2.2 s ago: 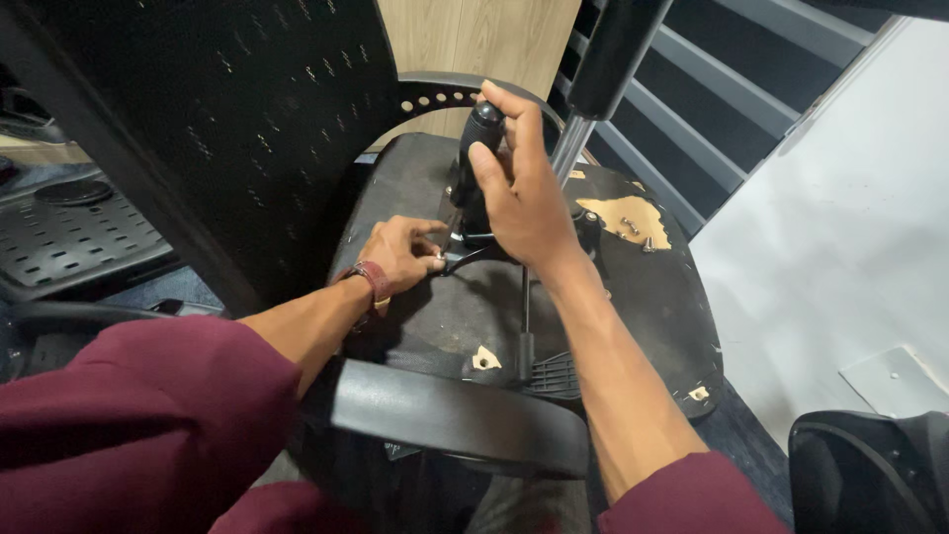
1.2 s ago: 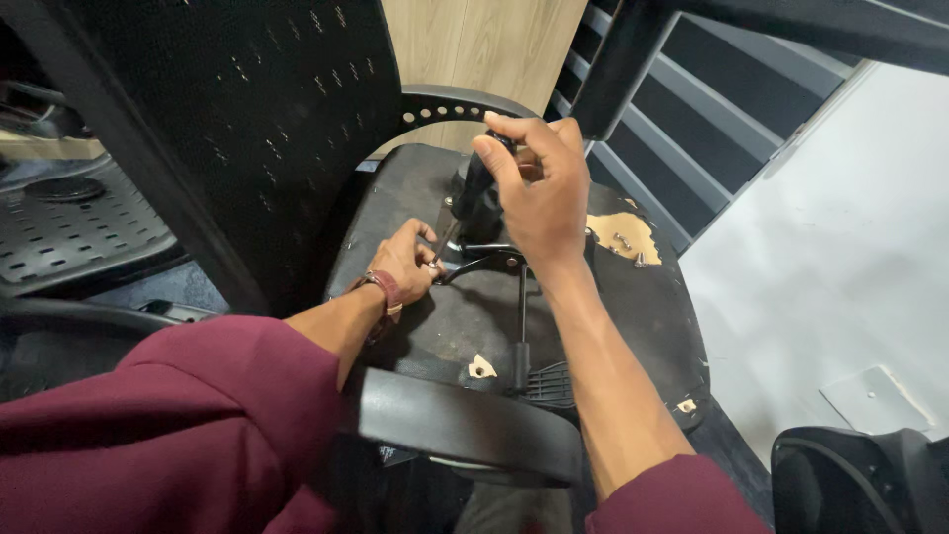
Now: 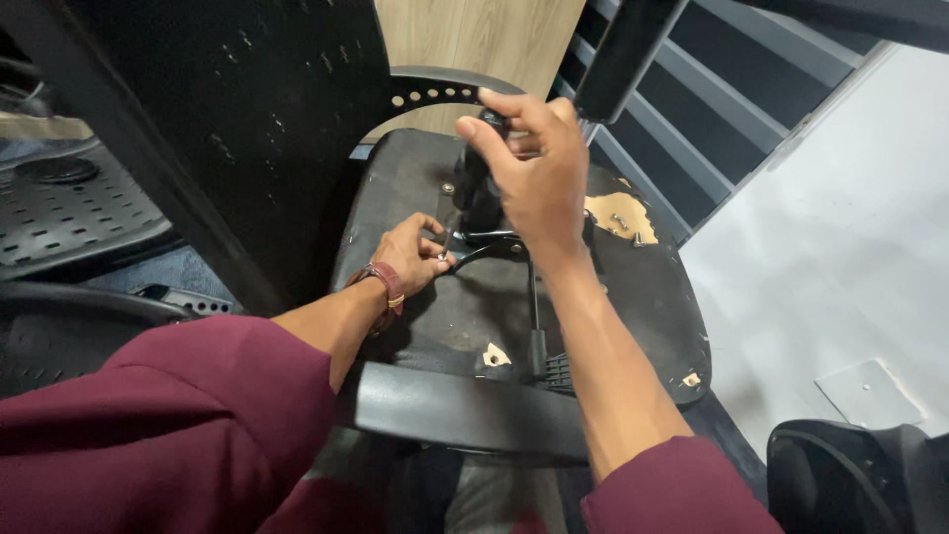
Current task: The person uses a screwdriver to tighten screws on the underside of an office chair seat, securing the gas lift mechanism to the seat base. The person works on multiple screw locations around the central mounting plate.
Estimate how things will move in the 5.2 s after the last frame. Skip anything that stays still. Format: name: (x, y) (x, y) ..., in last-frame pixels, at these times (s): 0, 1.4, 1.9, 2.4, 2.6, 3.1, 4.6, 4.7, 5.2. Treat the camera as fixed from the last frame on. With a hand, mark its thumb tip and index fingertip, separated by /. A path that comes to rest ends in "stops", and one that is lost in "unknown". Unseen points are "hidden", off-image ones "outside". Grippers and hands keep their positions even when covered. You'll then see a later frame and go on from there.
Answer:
right hand: (469, 129)/(485, 98) (468, 129)/(460, 92) (473, 126)/(486, 97) (469, 135)/(470, 94) (454, 146)/(467, 104) (472, 140)/(475, 93) (491, 127)/(491, 93) (488, 133)/(483, 92) (475, 127)/(474, 95)

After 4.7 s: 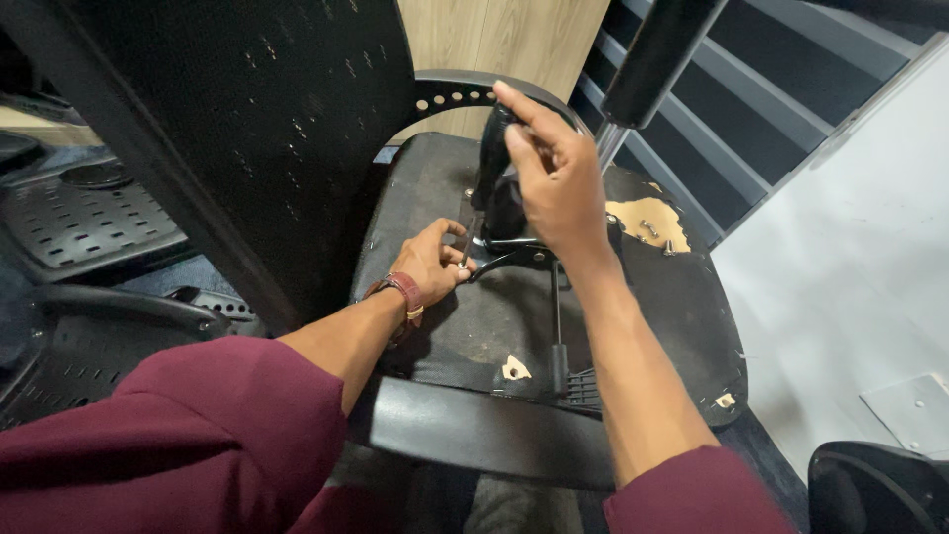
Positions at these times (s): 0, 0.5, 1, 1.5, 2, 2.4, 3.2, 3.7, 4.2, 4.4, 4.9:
right hand: (508, 138)/(501, 96) (494, 133)/(493, 100) (518, 157)/(493, 104) (526, 127)/(525, 108) (510, 131)/(520, 98) (505, 128)/(506, 94) (502, 135)/(495, 101) (503, 138)/(527, 116) (491, 131)/(497, 107) (478, 142)/(494, 119) (487, 136)/(497, 116)

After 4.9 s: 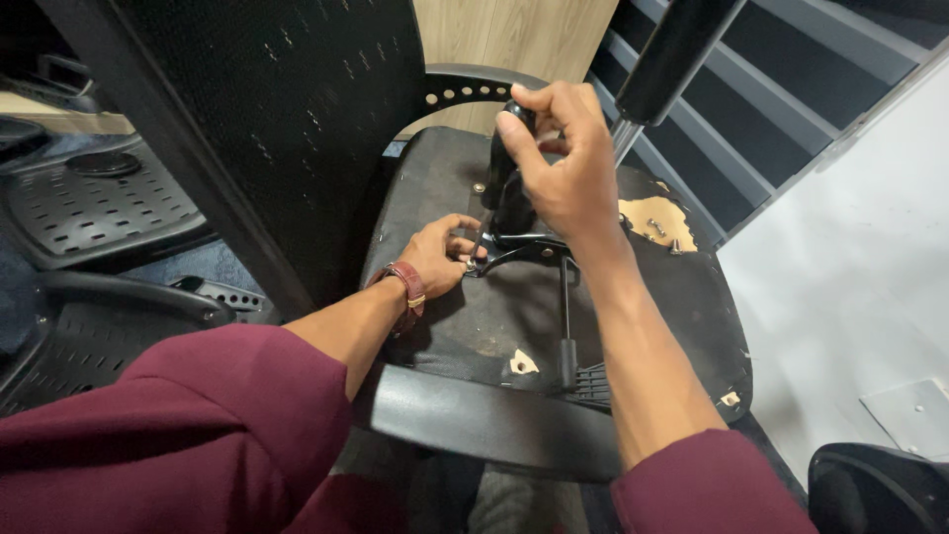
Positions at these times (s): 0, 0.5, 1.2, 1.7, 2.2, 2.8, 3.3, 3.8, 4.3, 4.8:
left hand: (463, 258)/(477, 227) (460, 261)/(475, 226) (459, 264)/(479, 229) (460, 261)/(478, 227) (465, 261)/(477, 226) (461, 261)/(477, 226) (462, 260)/(477, 225) (482, 263)/(486, 252) (479, 250)/(478, 248) (475, 246)/(482, 252)
right hand: (506, 124)/(516, 105) (499, 139)/(510, 98) (505, 132)/(519, 88) (506, 139)/(511, 94) (511, 134)/(524, 105) (495, 144)/(506, 101) (515, 121)/(530, 97) (525, 113)/(524, 90) (513, 123)/(501, 92) (493, 126)/(492, 83)

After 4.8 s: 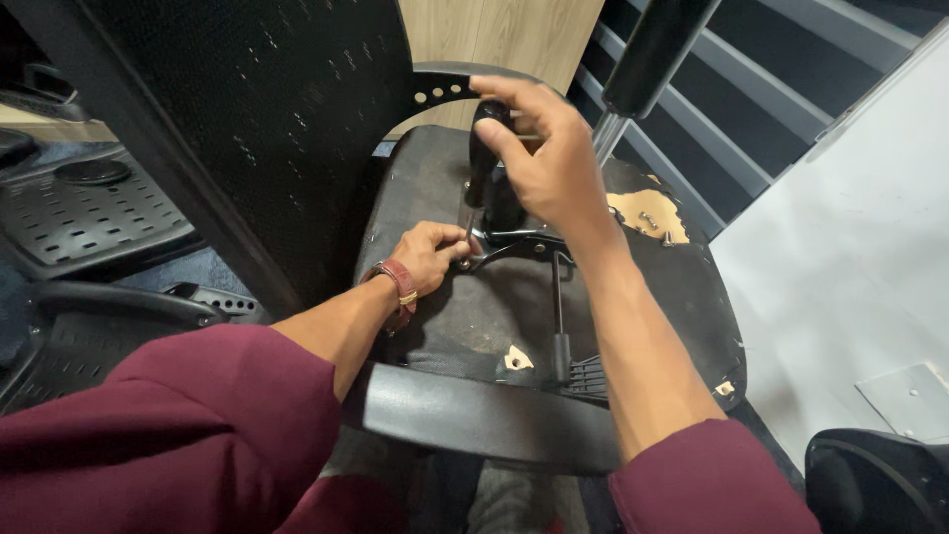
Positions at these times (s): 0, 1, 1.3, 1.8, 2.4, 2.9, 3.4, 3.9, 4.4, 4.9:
black-handled screwdriver: (477, 181) (491, 185) (497, 191) (478, 186) (482, 187) (493, 195) (486, 190) (491, 191) (493, 195) (485, 188)
left hand: (467, 246)/(474, 252) (474, 261)/(473, 248) (468, 254)/(472, 246) (465, 249)/(474, 248) (466, 243)/(474, 241) (474, 255)/(477, 244) (467, 249)/(475, 245) (488, 224)/(490, 219) (478, 237)/(486, 229) (480, 238)/(485, 232)
right hand: (478, 127)/(476, 83) (457, 144)/(530, 120) (468, 136)/(496, 101) (475, 155)/(479, 109) (478, 148)/(472, 102) (468, 156)/(533, 138) (494, 135)/(478, 99) (479, 140)/(495, 110) (481, 160)/(510, 142) (472, 154)/(512, 127)

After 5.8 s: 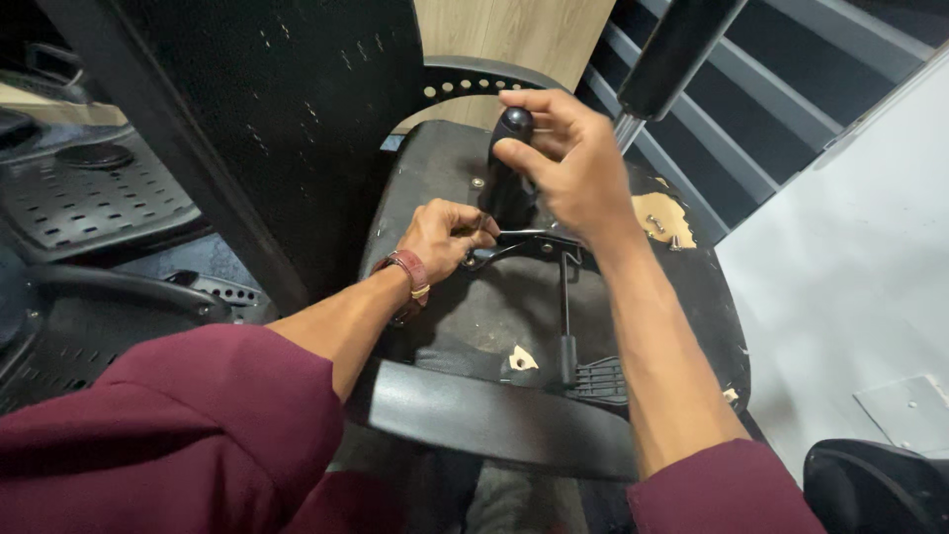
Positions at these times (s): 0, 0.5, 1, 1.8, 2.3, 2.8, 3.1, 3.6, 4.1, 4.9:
left hand: (486, 241)/(493, 232) (486, 242)/(492, 235) (479, 241)/(485, 233) (498, 192)/(490, 174) (499, 208)/(511, 198) (496, 213)/(510, 205) (501, 216)/(513, 210) (493, 213)/(508, 203) (485, 217)/(497, 209) (492, 195)/(506, 174)
right hand: (497, 150)/(502, 98) (488, 148)/(492, 102) (499, 143)/(482, 91) (503, 138)/(510, 92) (491, 136)/(536, 121) (488, 145)/(514, 124) (470, 140)/(541, 125) (484, 153)/(523, 120) (487, 148)/(498, 114) (496, 131)/(548, 125)

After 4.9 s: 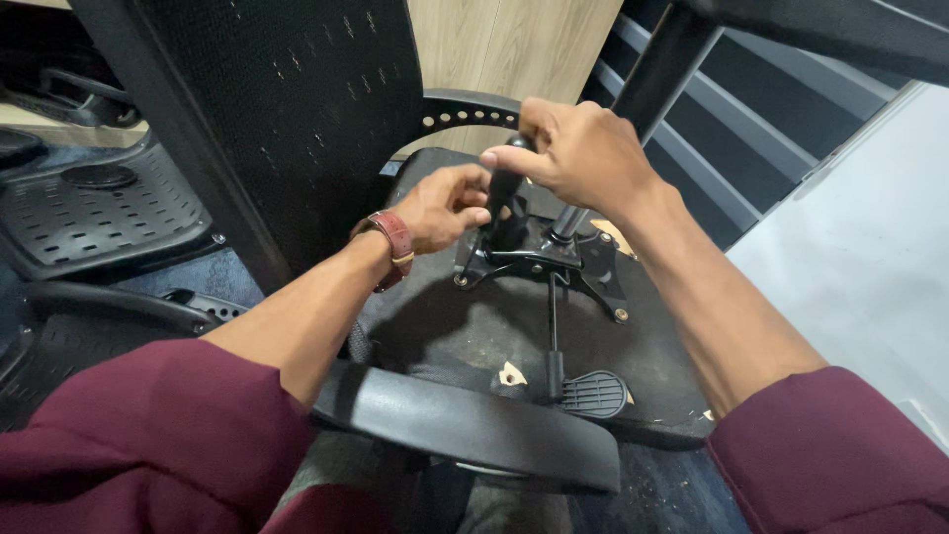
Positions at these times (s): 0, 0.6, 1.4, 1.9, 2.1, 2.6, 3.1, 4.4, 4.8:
left hand: (488, 217)/(503, 199) (486, 213)/(494, 185) (485, 220)/(496, 186) (507, 230)/(507, 219) (499, 240)/(501, 221) (485, 218)/(495, 197) (487, 223)/(484, 209) (495, 233)/(508, 222) (494, 231)/(507, 225)
right hand: (492, 158)/(541, 153) (495, 163)/(485, 130) (478, 159)/(478, 135) (474, 151)/(530, 152) (471, 136)/(530, 147) (498, 153)/(490, 124) (502, 149)/(499, 109) (490, 165)/(512, 130) (504, 170)/(501, 122)

